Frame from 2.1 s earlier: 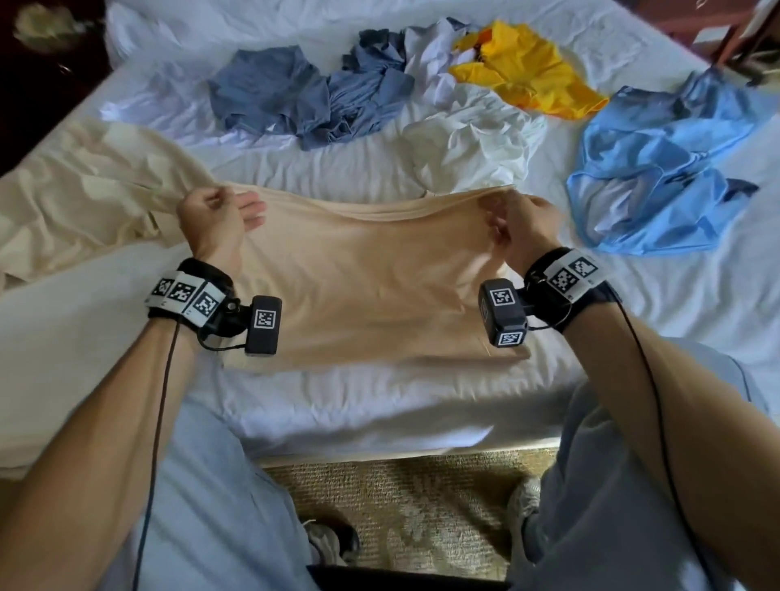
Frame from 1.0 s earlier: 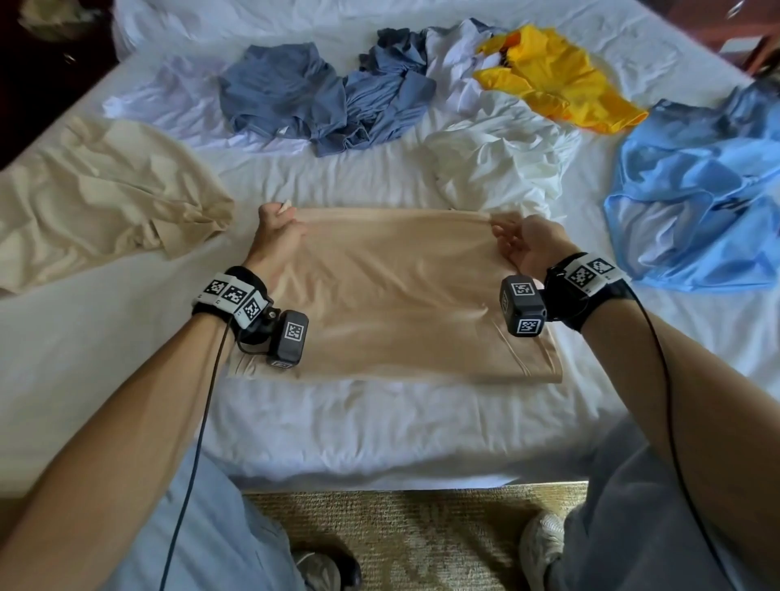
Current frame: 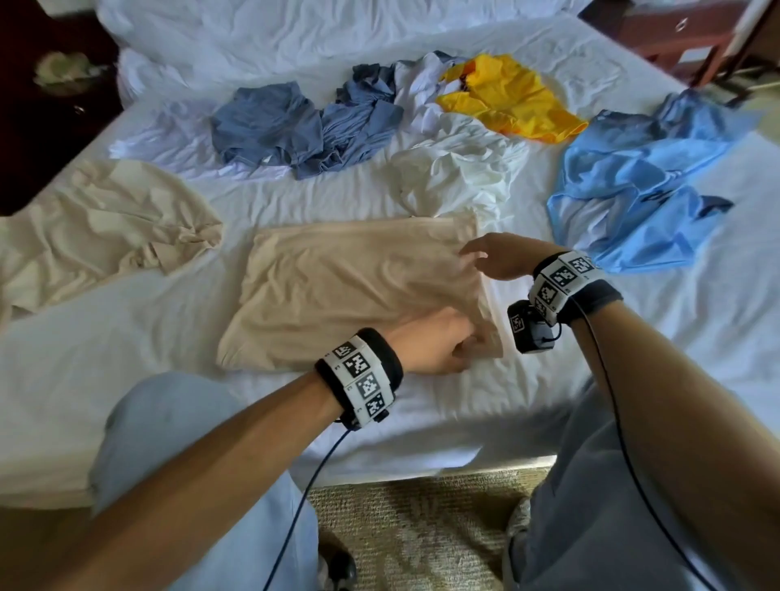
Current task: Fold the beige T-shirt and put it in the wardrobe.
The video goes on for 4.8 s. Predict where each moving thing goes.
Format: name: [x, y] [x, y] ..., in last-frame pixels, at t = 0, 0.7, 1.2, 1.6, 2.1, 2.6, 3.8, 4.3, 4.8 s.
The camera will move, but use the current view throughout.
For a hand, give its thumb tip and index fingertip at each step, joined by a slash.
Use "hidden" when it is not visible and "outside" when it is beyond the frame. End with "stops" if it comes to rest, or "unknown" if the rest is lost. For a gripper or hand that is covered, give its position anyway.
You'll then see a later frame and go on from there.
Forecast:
beige T-shirt: [363, 290] [365, 291] [370, 291] [399, 299] [391, 278] [350, 292] [309, 312] [311, 311] [319, 305]
left hand: [463, 359]/[465, 350] [497, 339]/[495, 341] [498, 345]/[487, 348] [521, 359]/[499, 365] [446, 335]/[433, 337] [313, 337]/[305, 342] [254, 372]/[256, 380] [255, 364]/[256, 382] [292, 337]/[297, 317]
right hand: [481, 260]/[460, 254] [462, 233]/[453, 233] [472, 233]/[473, 229] [527, 237]/[520, 234] [491, 173]/[480, 177] [356, 167]/[340, 187] [287, 231]/[283, 230] [272, 248]/[275, 248] [317, 301]/[324, 268]

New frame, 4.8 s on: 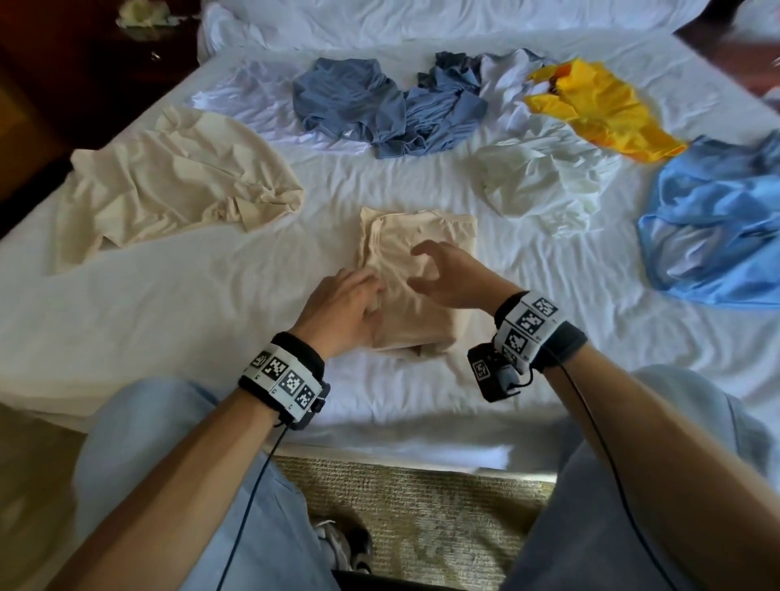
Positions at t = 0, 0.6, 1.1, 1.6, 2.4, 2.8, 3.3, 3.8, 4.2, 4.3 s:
beige T-shirt: [408, 286] [417, 274] [412, 274] [413, 282] [422, 280] [416, 284] [422, 282] [421, 282] [423, 275] [421, 271]
left hand: [378, 313]/[384, 295] [354, 299]/[359, 280] [339, 305]/[331, 304] [341, 312]/[337, 302] [388, 345]/[375, 337] [354, 345]/[350, 346] [403, 349]/[408, 300] [388, 346]/[379, 335] [382, 354]/[390, 321] [372, 348]/[388, 303]
right hand: [409, 282]/[415, 251] [411, 333]/[420, 294] [432, 334]/[430, 292] [449, 359]/[429, 312] [442, 347]/[457, 345] [452, 363]/[439, 334] [429, 388]/[422, 331] [435, 368]/[429, 350] [445, 337]/[442, 333] [452, 322]/[450, 315]

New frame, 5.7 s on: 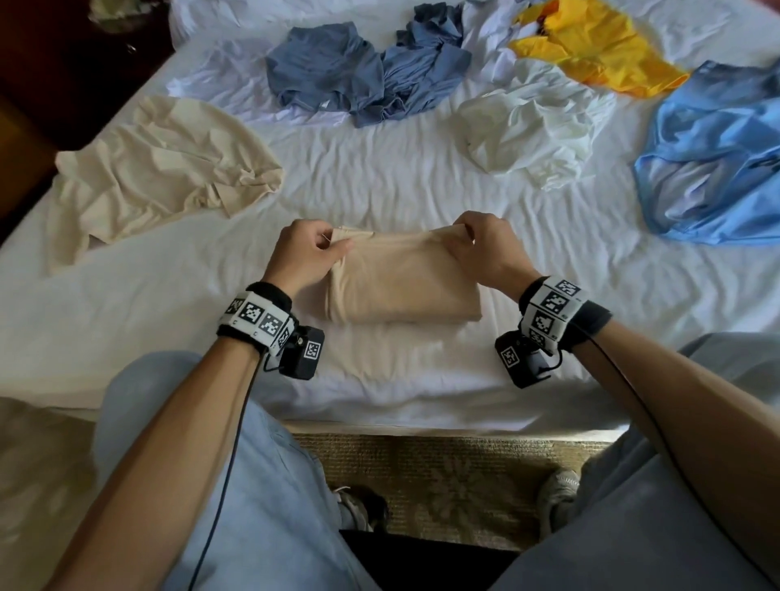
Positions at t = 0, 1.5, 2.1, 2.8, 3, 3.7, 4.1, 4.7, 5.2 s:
beige T-shirt: [402, 275] [413, 262] [390, 201] outside outside hidden hidden hidden hidden
left hand: [350, 243]/[331, 257] [398, 274]/[364, 212] [380, 174]/[363, 165] unknown
right hand: [448, 235]/[457, 246] [437, 238]/[445, 214] [424, 160]/[443, 155] unknown

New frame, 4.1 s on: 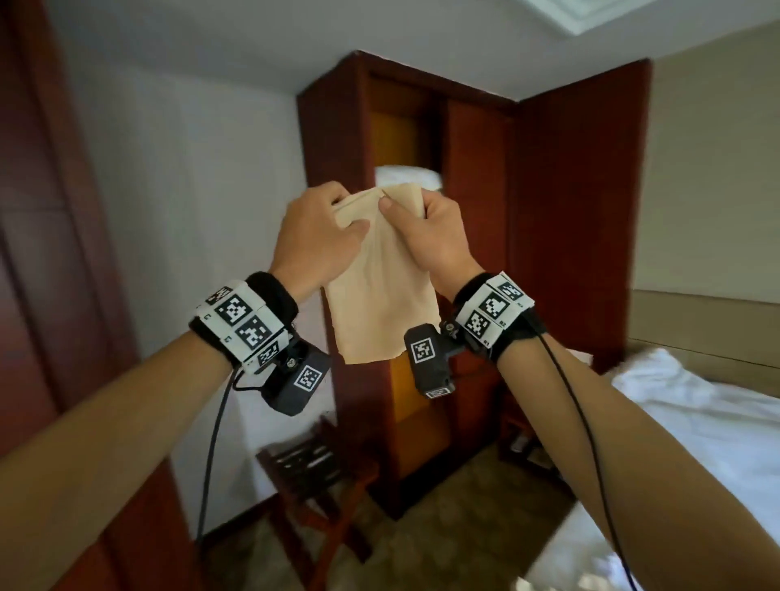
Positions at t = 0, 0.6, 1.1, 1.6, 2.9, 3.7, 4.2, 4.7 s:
beige T-shirt: [380, 278] [98, 254] outside outside outside outside outside outside
left hand: [364, 220]/[356, 219] [76, 201]/[69, 205] outside outside outside outside outside outside
right hand: [386, 202]/[385, 208] [116, 221]/[115, 230] outside outside outside outside outside outside

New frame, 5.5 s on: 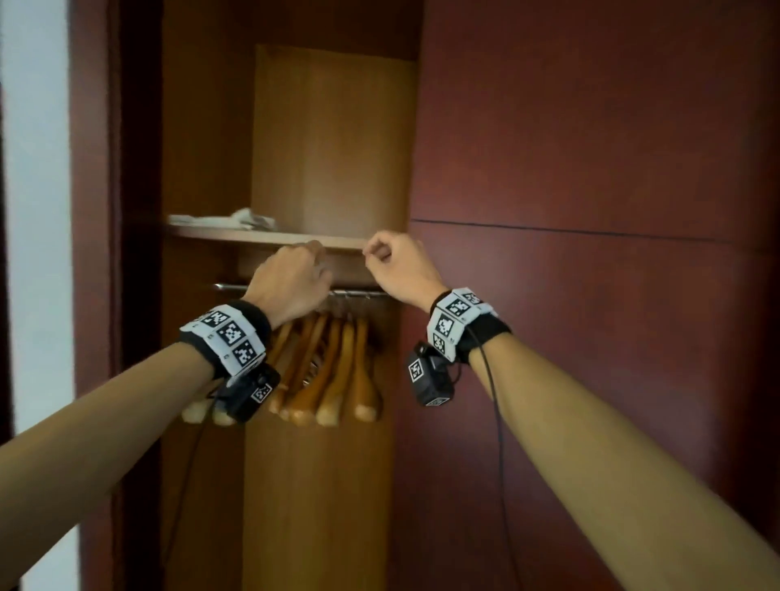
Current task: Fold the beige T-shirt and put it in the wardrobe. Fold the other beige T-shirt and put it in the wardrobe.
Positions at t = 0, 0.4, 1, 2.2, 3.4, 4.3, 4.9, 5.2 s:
left hand: [327, 271]/[325, 266] outside/[771, 418] unknown
right hand: [372, 259]/[366, 261] outside unknown

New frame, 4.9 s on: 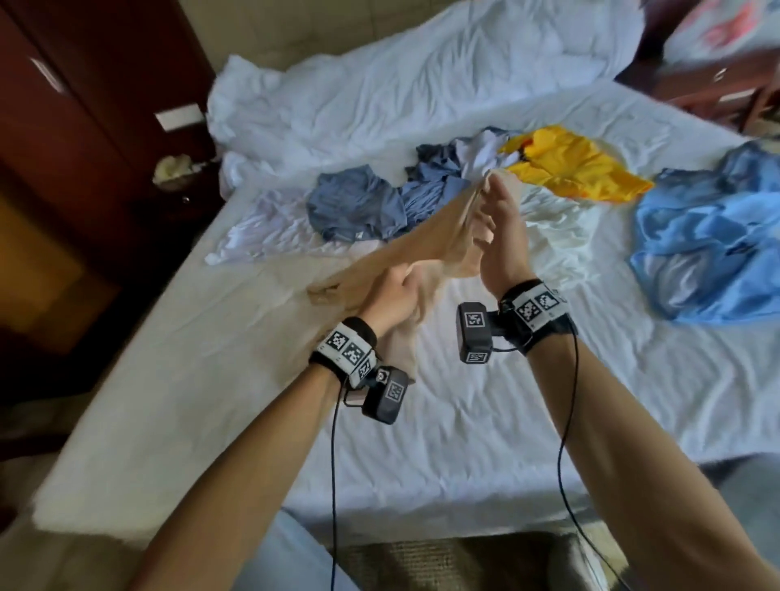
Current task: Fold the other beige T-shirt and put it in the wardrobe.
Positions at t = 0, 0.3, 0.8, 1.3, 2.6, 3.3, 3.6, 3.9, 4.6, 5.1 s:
beige T-shirt: [408, 268] [489, 268] [540, 309] [506, 370] [465, 400] [442, 354] [443, 295] [424, 270] [439, 391] [447, 426]
left hand: [415, 267]/[422, 285] [486, 159]/[487, 186] [398, 333]/[395, 335] [358, 392]/[351, 396] [470, 352]/[478, 321] [382, 223]/[388, 227] [280, 11]/[314, 44] unknown
right hand: [486, 205]/[483, 179] [599, 104]/[610, 44] [431, 188]/[424, 178] [409, 324]/[411, 310] [584, 302]/[578, 300] [589, 227]/[591, 218] [762, 3]/outside unknown

